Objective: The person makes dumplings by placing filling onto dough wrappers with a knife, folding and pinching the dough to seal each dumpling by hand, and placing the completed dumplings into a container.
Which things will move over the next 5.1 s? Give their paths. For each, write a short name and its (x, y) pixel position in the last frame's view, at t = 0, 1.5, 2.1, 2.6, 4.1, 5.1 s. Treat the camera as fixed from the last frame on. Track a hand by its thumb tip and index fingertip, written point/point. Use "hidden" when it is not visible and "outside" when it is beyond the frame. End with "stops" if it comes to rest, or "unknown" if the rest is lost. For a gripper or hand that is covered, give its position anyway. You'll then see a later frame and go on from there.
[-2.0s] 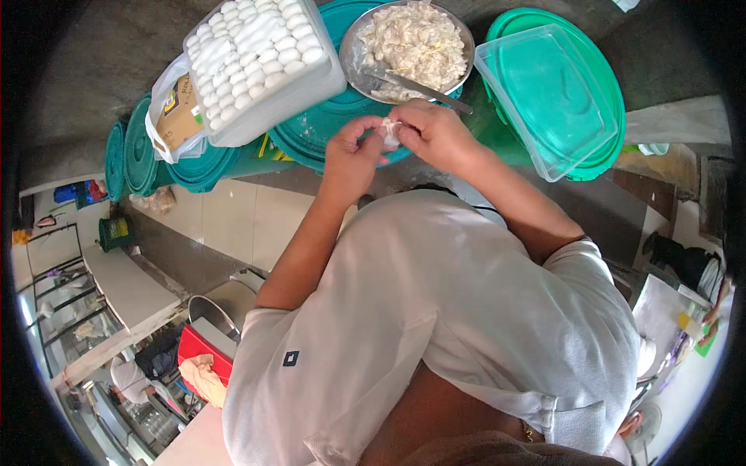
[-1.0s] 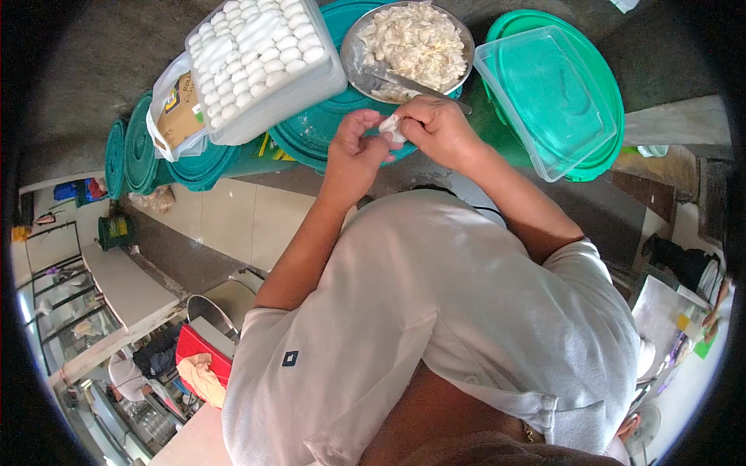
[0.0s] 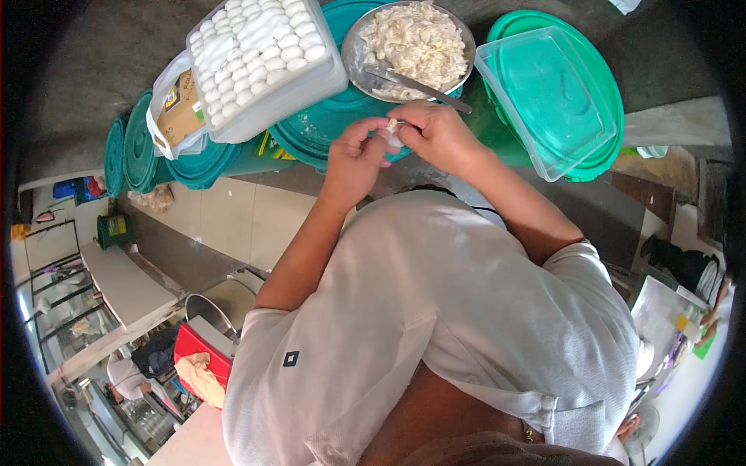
white dumpling: (394, 133) (392, 130) (394, 132) (394, 131) (393, 135) (380, 141)
left hand: (384, 132)/(387, 125) (384, 129)/(384, 125) (383, 127)/(386, 123) (384, 128)/(387, 123) (381, 121)/(397, 124) (365, 128)/(383, 130)
right hand: (403, 125)/(397, 118) (402, 125)/(400, 120) (401, 126)/(400, 125) (400, 126)/(401, 127) (401, 127)/(396, 127) (450, 40)/(438, 38)

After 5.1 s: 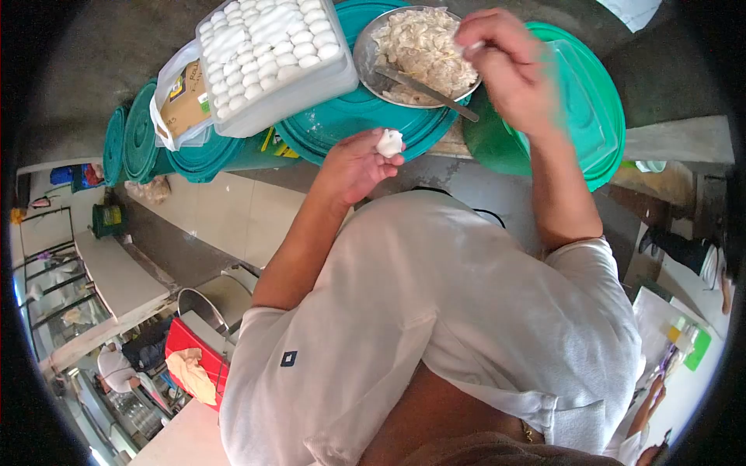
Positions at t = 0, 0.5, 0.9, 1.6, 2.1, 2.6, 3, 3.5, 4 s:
white dumpling: (390, 143) (384, 145) (382, 146) (387, 146) (383, 142) (381, 126) (392, 117) (394, 126) (397, 122)
left hand: (376, 130)/(394, 133) (371, 131)/(387, 135) (371, 134)/(386, 138) (373, 133)/(389, 137) (370, 131)/(386, 134) (366, 120)/(380, 112) (391, 127)/(385, 101) (381, 118)/(397, 117) (390, 117)/(399, 109)
right hand: (473, 50)/(463, 47) (429, 73)/(427, 67) (427, 89)/(420, 79) (434, 70)/(425, 62) (449, 61)/(447, 55) (417, 142)/(422, 129) (404, 121)/(399, 130) (407, 132)/(410, 133) (413, 127)/(412, 120)

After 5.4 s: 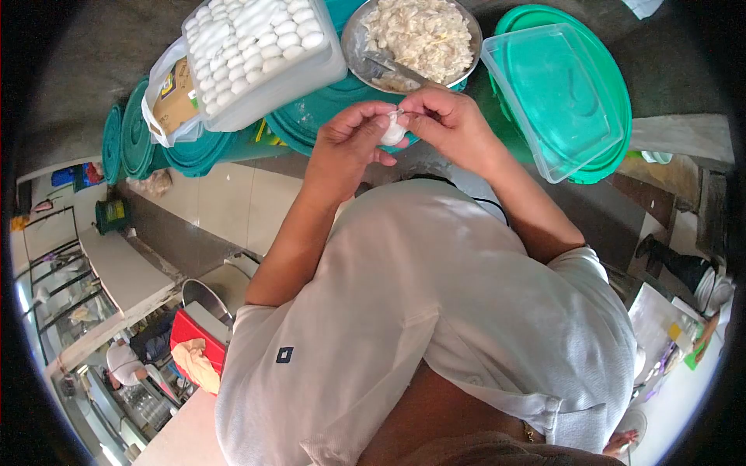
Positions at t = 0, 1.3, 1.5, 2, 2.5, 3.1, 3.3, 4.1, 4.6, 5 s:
white dumpling: (393, 129) (386, 135) (386, 136) (382, 134) (346, 126) (263, 103) (259, 9) hidden hidden hidden
white dough wrapper / dumpling: (258, 13) (258, 13) (258, 13) (258, 13) (258, 13) (258, 13) (258, 13) (258, 13) (253, 17) (223, 60)
left hand: (383, 117)/(392, 109) (377, 125)/(381, 119) (377, 126)/(382, 119) (366, 125)/(378, 115) (331, 126)/(343, 115) (234, 130)/(248, 125) (229, 143)/(240, 141) (219, 163)/(229, 162) (227, 160)/(236, 159) (222, 156)/(243, 151)
right hand: (407, 121)/(404, 117) (401, 119)/(394, 126) (394, 122)/(393, 128) (387, 121)/(392, 123) (367, 140)/(356, 114) (267, 95)/(260, 90) (263, 5)/(264, 2) outside (253, 5)/outside (225, 70)/(219, 60)

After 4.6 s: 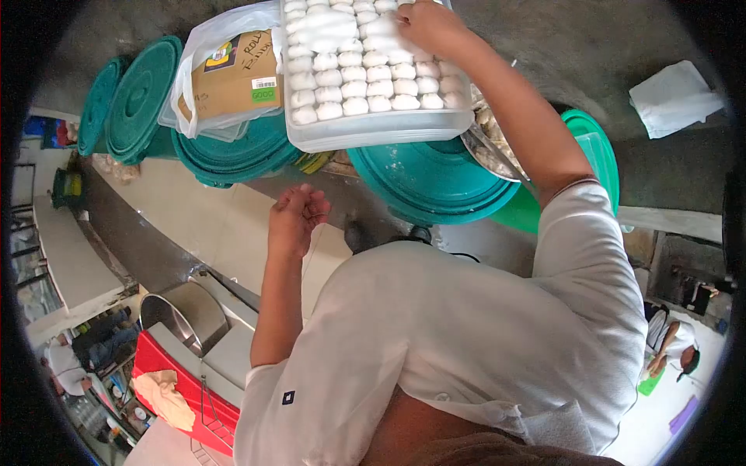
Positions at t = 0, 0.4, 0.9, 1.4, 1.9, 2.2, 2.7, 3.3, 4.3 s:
white dough wrapper / dumpling: (387, 34) (380, 74) (456, 186) (478, 187) (458, 174) (464, 167) (459, 168) (499, 180) (508, 196)
metal knife: (501, 157) (502, 158) (502, 158) (512, 172) (530, 187) (522, 186) (520, 204) (529, 181) (564, 205)
left hand: (301, 187)/(310, 189) (325, 188)/(345, 187) (469, 195)/(464, 189) (486, 172)/(481, 173) (463, 151)/(461, 151) (472, 137)/(468, 130) (460, 142)/(464, 142) (502, 155)/(507, 154) (515, 184)/(514, 184)
right hand: (405, 23)/(404, 18) (392, 90)/(383, 72) (527, 196)/(533, 176) (533, 197)/(528, 182) (560, 215)/(549, 200) (544, 208)/(533, 193) (541, 233)/(536, 217) (536, 201)/(537, 190) (530, 212)/(527, 211)

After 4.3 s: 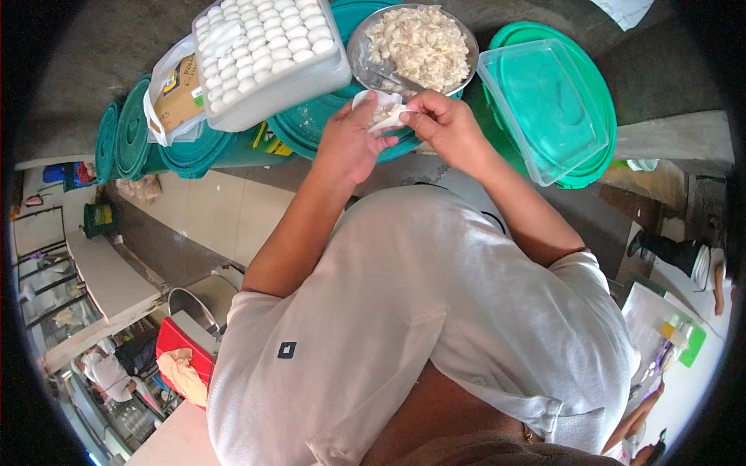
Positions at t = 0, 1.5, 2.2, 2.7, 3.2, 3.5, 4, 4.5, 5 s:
white dough wrapper / dumpling: (382, 112) (394, 132) (397, 137) (402, 139) (401, 139) (403, 138) stops
left hand: (371, 94)/(384, 96) (393, 124)/(397, 123) (394, 127)/(394, 125) (401, 130)/(401, 128) (397, 130)/(399, 128) (400, 130)/(401, 129) (398, 129)/(402, 129) (399, 129)/(403, 128) (392, 120)/(406, 125)
right hand: (404, 119)/(408, 120) (410, 129)/(410, 127) (409, 133)/(408, 130) (414, 136)/(412, 131) (411, 134)/(412, 131) (413, 135)/(413, 132) (414, 129)/(415, 128) (413, 132)/(416, 130) (416, 125)/(409, 124)

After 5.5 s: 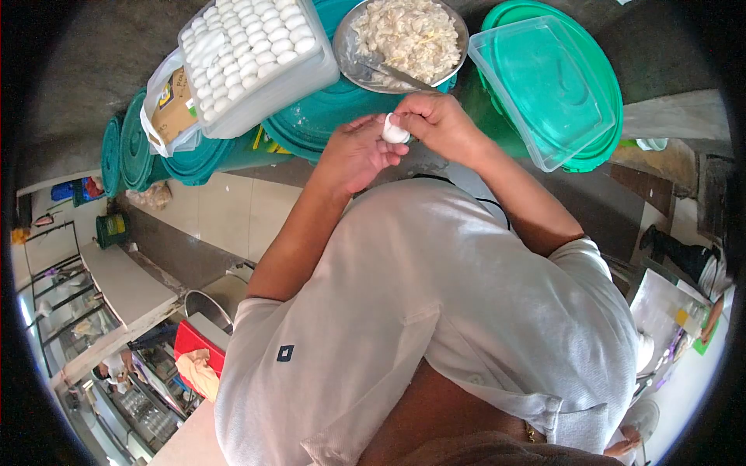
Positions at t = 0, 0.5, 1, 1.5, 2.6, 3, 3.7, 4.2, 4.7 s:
white dough wrapper / dumpling: (395, 129) (392, 125) (392, 129) (390, 116) (308, 103) hidden hidden hidden hidden
left hand: (380, 117)/(395, 119) (374, 113)/(390, 117) (376, 115)/(391, 118) (378, 113)/(381, 99) (285, 113)/(300, 107) (243, 156)/(256, 153) (223, 170)/(232, 168) (221, 174)/(230, 172) (223, 180)/(231, 178)
right hand: (396, 119)/(398, 121) (405, 114)/(394, 115) (400, 112)/(400, 117) (398, 112)/(395, 119) (317, 108)/(307, 88) outside outside (224, 1)/outside (200, 42)/(206, 35)

